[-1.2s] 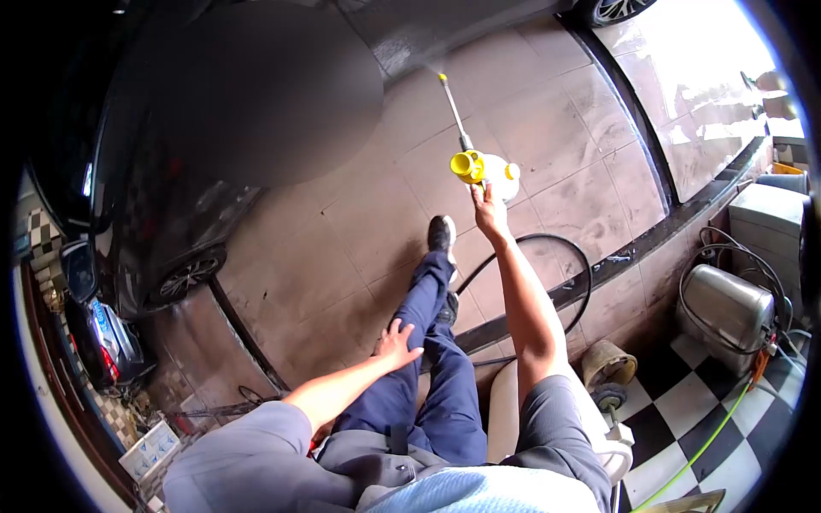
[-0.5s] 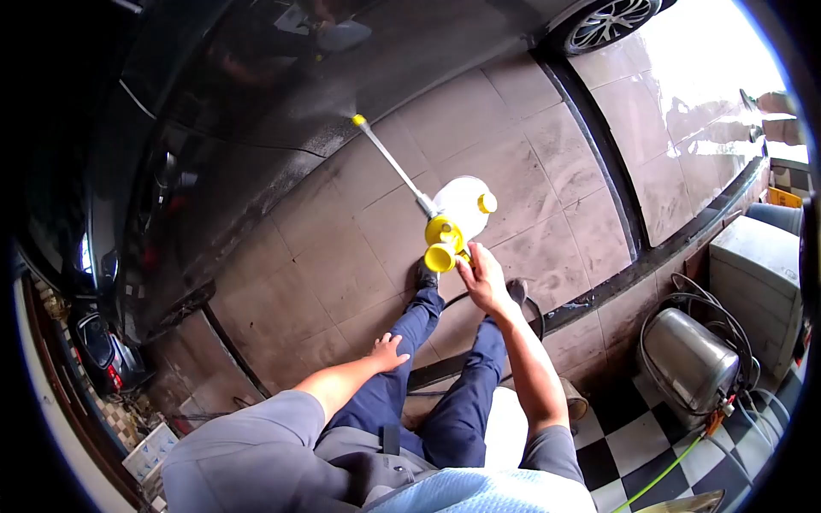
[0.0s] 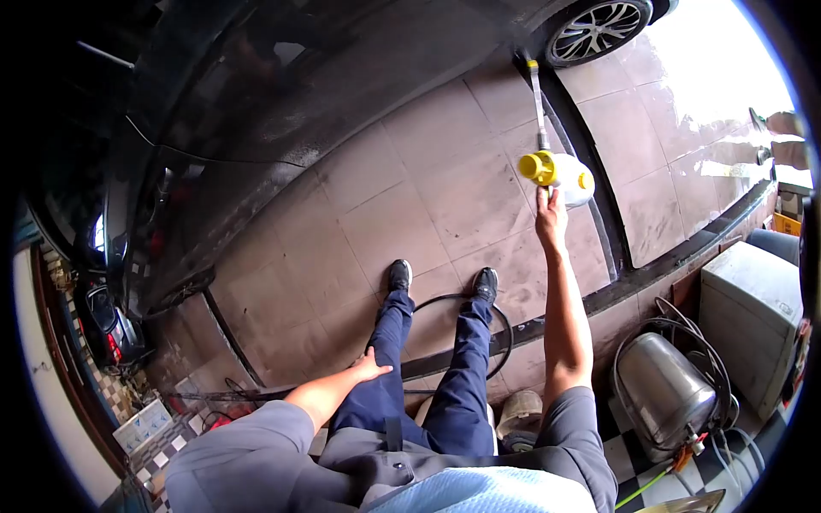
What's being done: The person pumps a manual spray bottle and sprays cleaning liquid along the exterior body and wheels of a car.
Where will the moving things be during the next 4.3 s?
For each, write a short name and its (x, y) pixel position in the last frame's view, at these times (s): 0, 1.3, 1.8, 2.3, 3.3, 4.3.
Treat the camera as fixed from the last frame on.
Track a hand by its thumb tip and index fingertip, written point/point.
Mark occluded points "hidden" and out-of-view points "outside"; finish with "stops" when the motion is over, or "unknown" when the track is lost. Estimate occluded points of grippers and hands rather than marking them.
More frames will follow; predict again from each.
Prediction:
white and yellow pump spray bottle: (558, 176) (388, 232) (616, 184) (429, 266) (256, 328) (545, 392)
left hand: (392, 370)/(368, 345) (393, 378)/(378, 365) (330, 406)/(330, 407) (341, 404)/(342, 405) (309, 398)/(314, 404) (275, 372)/(277, 374)
right hand: (541, 188)/(547, 188) (388, 253)/(399, 249) (594, 180)/(606, 179) (431, 302)/(455, 296) (241, 314)/(260, 322) (494, 401)/(530, 388)

